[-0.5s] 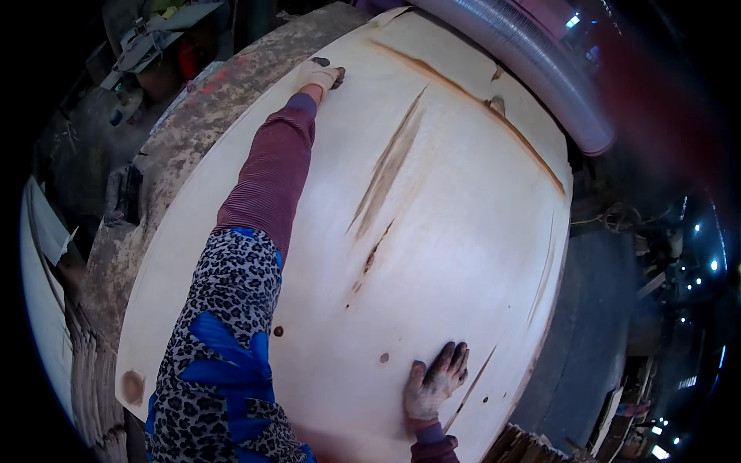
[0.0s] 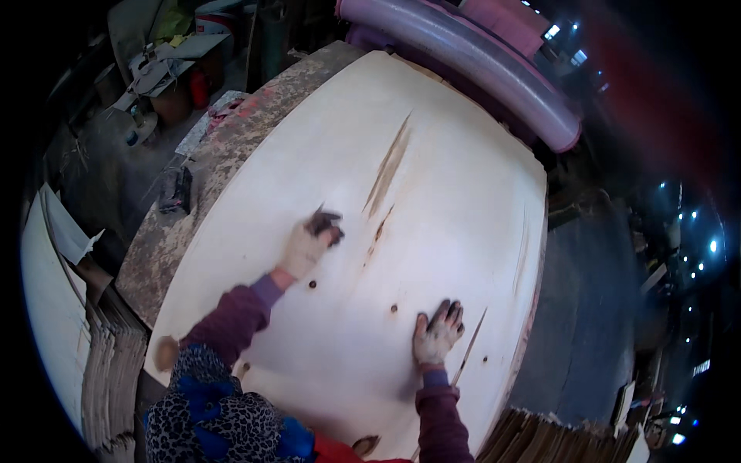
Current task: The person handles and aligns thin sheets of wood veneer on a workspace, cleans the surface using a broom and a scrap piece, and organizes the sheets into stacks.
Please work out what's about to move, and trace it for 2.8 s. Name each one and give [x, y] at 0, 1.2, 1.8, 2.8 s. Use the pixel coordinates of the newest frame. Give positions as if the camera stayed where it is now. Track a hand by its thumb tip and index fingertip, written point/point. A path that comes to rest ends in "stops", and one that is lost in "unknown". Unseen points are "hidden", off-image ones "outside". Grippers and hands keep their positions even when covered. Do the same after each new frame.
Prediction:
pale veneer sheet with knots and brown streaks: [353, 284] [393, 384] [377, 367] [415, 220]
pale veneer sheet with oval knot: hidden hidden outside [370, 371]
left hand: [333, 231]/[338, 221] [289, 458]/[291, 452] [300, 441]/[321, 428] [380, 240]/[385, 240]
right hand: [423, 317]/[451, 303] outside [486, 460]/[483, 450] outside

